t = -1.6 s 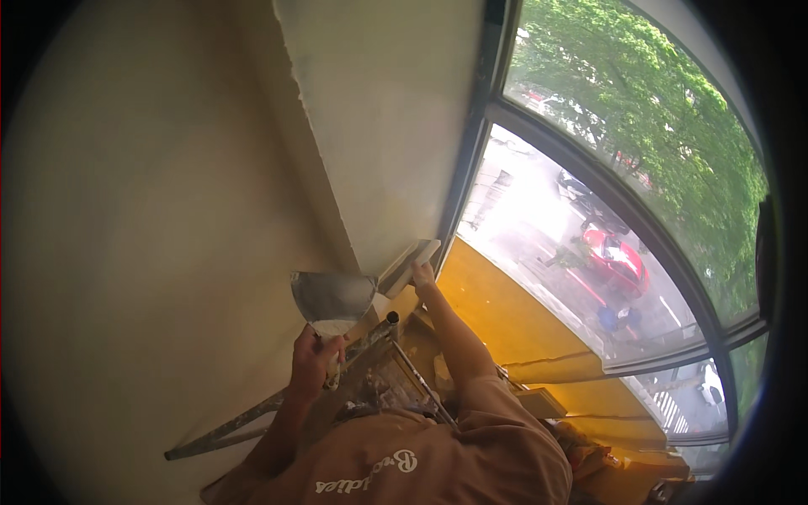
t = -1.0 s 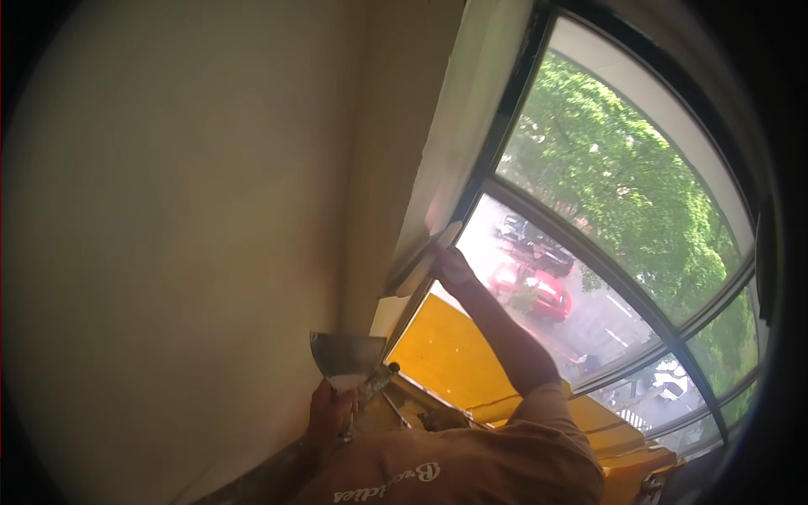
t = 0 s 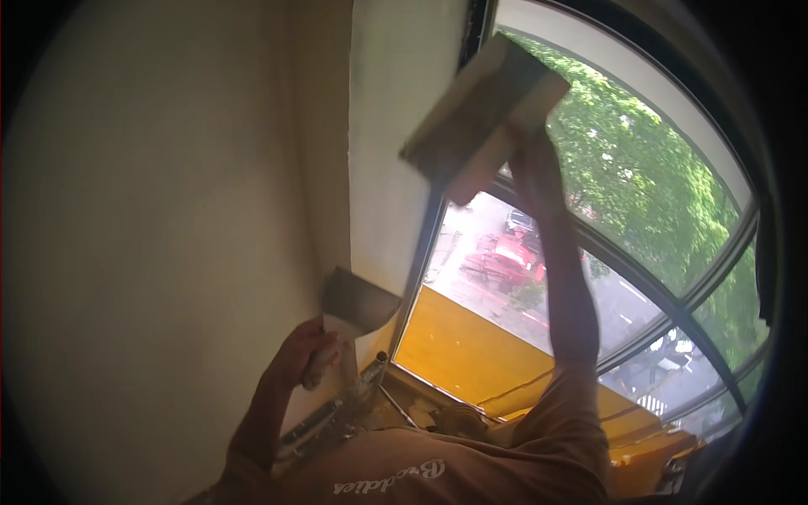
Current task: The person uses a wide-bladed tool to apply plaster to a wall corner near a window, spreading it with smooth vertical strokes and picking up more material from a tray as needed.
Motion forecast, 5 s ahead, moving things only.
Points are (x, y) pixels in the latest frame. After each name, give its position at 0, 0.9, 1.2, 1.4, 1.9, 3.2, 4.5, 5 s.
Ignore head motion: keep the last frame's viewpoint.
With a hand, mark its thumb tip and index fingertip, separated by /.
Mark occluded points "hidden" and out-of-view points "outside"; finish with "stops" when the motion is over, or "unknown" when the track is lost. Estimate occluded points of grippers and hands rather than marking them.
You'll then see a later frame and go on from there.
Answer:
metal putty knife with white handle: (348, 321) (389, 346) (364, 321) (345, 337) (309, 365) (342, 347) (302, 382) (347, 355)
wide rectangular plastering blade: (485, 116) (431, 314) (451, 317) (409, 347) (406, 324) outside (377, 313) (409, 184)
left hand: (337, 330)/(346, 322) (382, 360)/(384, 352) (373, 341)/(371, 328) (379, 340)/(389, 311) (311, 377)/(308, 363) (339, 361)/(338, 356) (307, 392)/(306, 388) (345, 362)/(348, 359)
right hand: (511, 128)/(513, 108) (463, 323)/(445, 310) (462, 322)/(458, 306) (439, 334)/(420, 327) (425, 320)/(418, 306) outside (385, 294)/(381, 291) (426, 150)/(422, 158)

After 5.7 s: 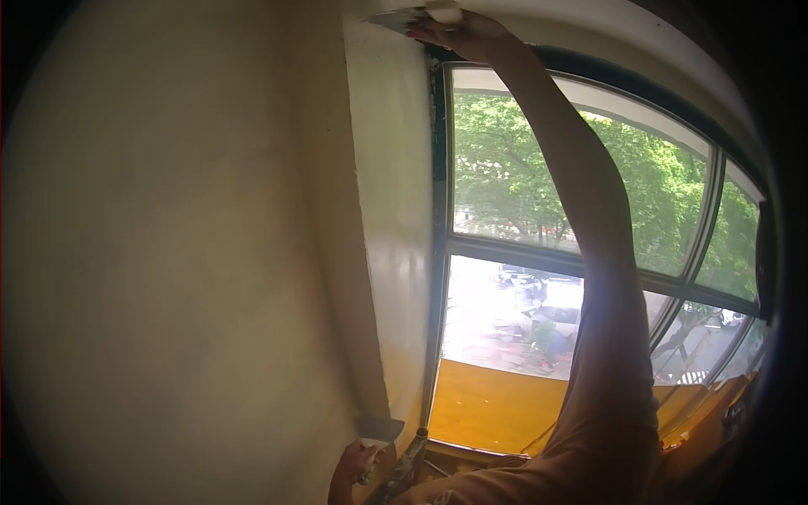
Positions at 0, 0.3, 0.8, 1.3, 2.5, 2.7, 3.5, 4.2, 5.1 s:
metal putty knife with white handle: (376, 438) (367, 433) (417, 410) (417, 425) (362, 468) (360, 484) (351, 454) (401, 395) (418, 376)
wide rectangular plastering blade: (414, 18) (482, 162) (449, 365) (446, 389) (426, 386) (416, 381) (396, 142) (468, 267) (468, 368)
left hand: (375, 443)/(376, 442) (365, 444)/(369, 439) (408, 425)/(413, 422) (414, 437)/(414, 432) (363, 481)/(358, 469) (362, 499)/(355, 491) (357, 467)/(350, 458) (388, 404)/(395, 404) (409, 389)/(415, 388)
right hand: (449, 11)/(421, 28) (504, 136)/(488, 135) (478, 378)/(469, 365) (469, 392)/(451, 386) (434, 375)/(432, 370) (424, 370)/(422, 365) (403, 108)/(401, 119) (481, 257)/(475, 242) (481, 372)/(472, 359)

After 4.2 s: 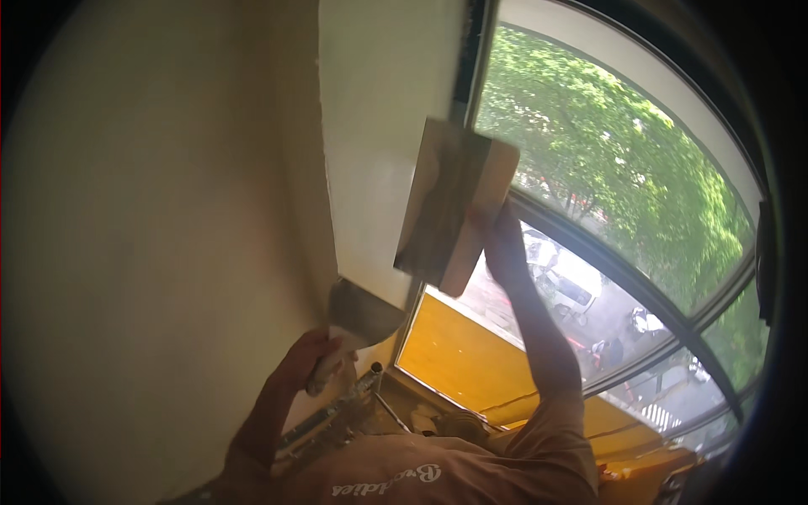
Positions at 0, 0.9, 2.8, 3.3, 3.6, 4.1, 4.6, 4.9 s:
metal putty knife with white handle: (352, 328) (375, 313) (342, 352) (329, 344) (322, 355) (314, 361) (322, 359) (316, 365)
wide rectangular plastering blade: (456, 206) (435, 319) (407, 230) (448, 196) (412, 251) (413, 238) (428, 244) (417, 236)
left hand: (334, 335)/(344, 335) (361, 324)/(368, 324) (351, 365)/(351, 360) (336, 364)/(339, 359) (329, 373)/(330, 367) (323, 378)/(324, 374) (327, 379)/(328, 372) (322, 384)/(323, 378)
right hand: (474, 199)/(474, 179) (448, 328)/(442, 310) (419, 209)/(420, 222) (455, 182)/(460, 182) (419, 263)/(429, 253) (409, 259)/(420, 236) (423, 255)/(430, 234) (417, 249)/(426, 226)

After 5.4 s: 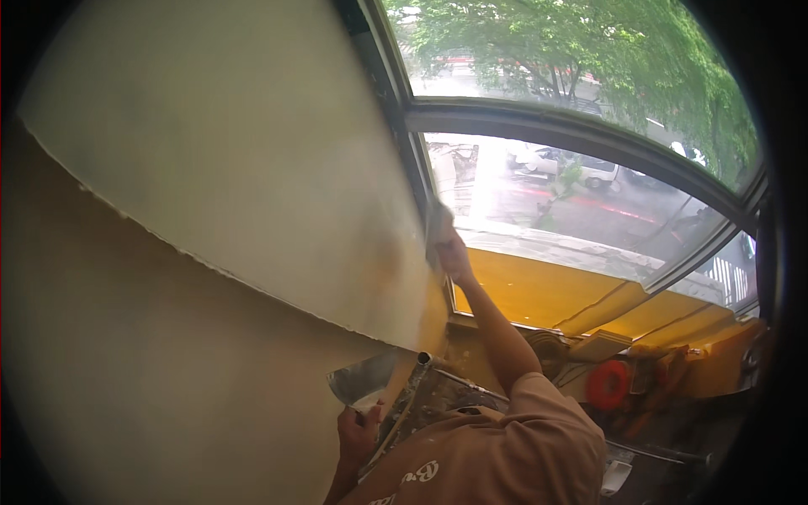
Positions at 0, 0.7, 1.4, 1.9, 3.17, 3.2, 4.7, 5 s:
metal putty knife with white handle: (362, 391) (387, 393) (374, 387) (370, 360) (399, 307) (398, 306) (383, 376) (380, 375)
wide rectangular plastering blade: (437, 230) (418, 238) (369, 105) outside (475, 268) (477, 269) (354, 54) (390, 58)
left hand: (377, 405)/(377, 400) (396, 410)/(396, 404) (386, 400)/(386, 393) (368, 376)/(375, 369) (389, 326)/(399, 322) (386, 327)/(396, 321) (391, 393)/(385, 387) (388, 395)/(383, 388)
right hand: (437, 244)/(433, 232) (416, 219)/(415, 221) (359, 54)/(363, 68) outside (499, 275)/(479, 262) (502, 275)/(484, 260) (350, 59)/(356, 33) (380, 55)/(392, 32)

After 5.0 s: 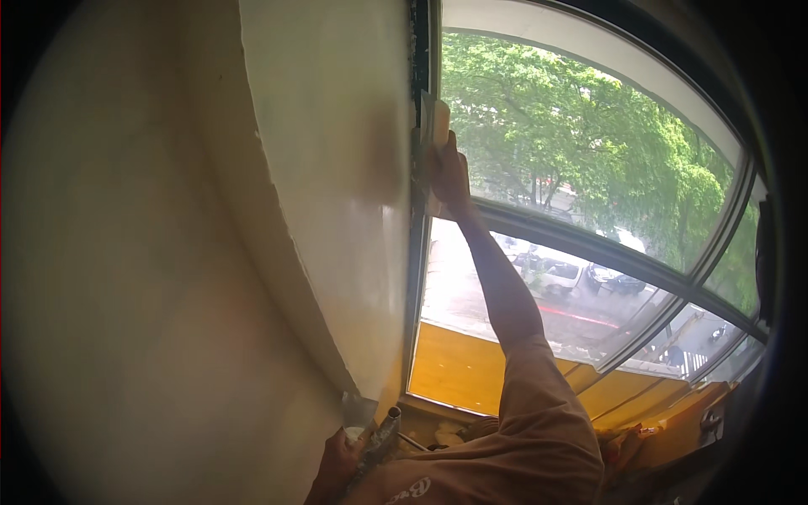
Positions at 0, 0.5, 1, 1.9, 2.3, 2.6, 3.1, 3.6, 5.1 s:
metal putty knife with white handle: (356, 419) (356, 427) (361, 428) (367, 429) (373, 423) (376, 417) (358, 417) (332, 438) (352, 425)
wide rectangular plastering blade: (432, 151) (399, 167) (414, 178) (409, 333) (403, 324) (402, 261) (381, 61) (454, 256) (403, 157)
left hand: (362, 438)/(356, 432) (363, 444)/(356, 439) (367, 447)/(360, 438) (379, 449)/(378, 438) (381, 446)/(380, 436) (386, 438)/(383, 430) (369, 436)/(366, 430) (347, 454)/(343, 445) (352, 432)/(354, 429)
right hand: (426, 147)/(438, 132) (402, 165)/(415, 145) (406, 175)/(416, 158) (418, 309)/(416, 311) (403, 301)/(404, 306) (410, 228)/(405, 233) (390, 22)/(391, 31) (479, 234)/(466, 234) (442, 151)/(430, 137)

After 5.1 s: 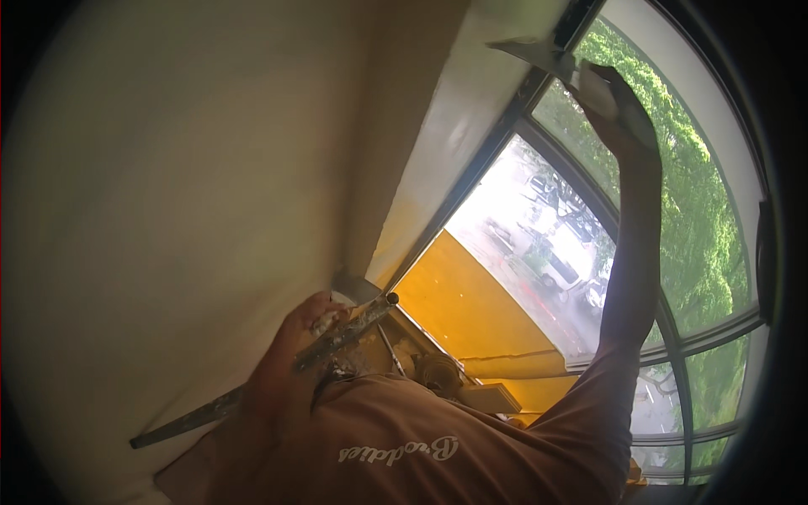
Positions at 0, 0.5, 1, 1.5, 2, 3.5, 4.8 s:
metal putty knife with white handle: (347, 294) (344, 243) (344, 122) hidden (300, 323) (348, 300) (409, 263)
wide rectangular plastering blade: (555, 66) (497, 315) (439, 308) (393, 266) (405, 228) hidden (500, 244)
left hand: (344, 302)/(347, 300) (342, 237)/(344, 244) (342, 100)/(340, 128) unknown
right hand: (594, 82)/(583, 67) (520, 312)/(517, 295) (448, 296)/(444, 283) (398, 255)/(394, 248) (414, 207)/(403, 205) unknown

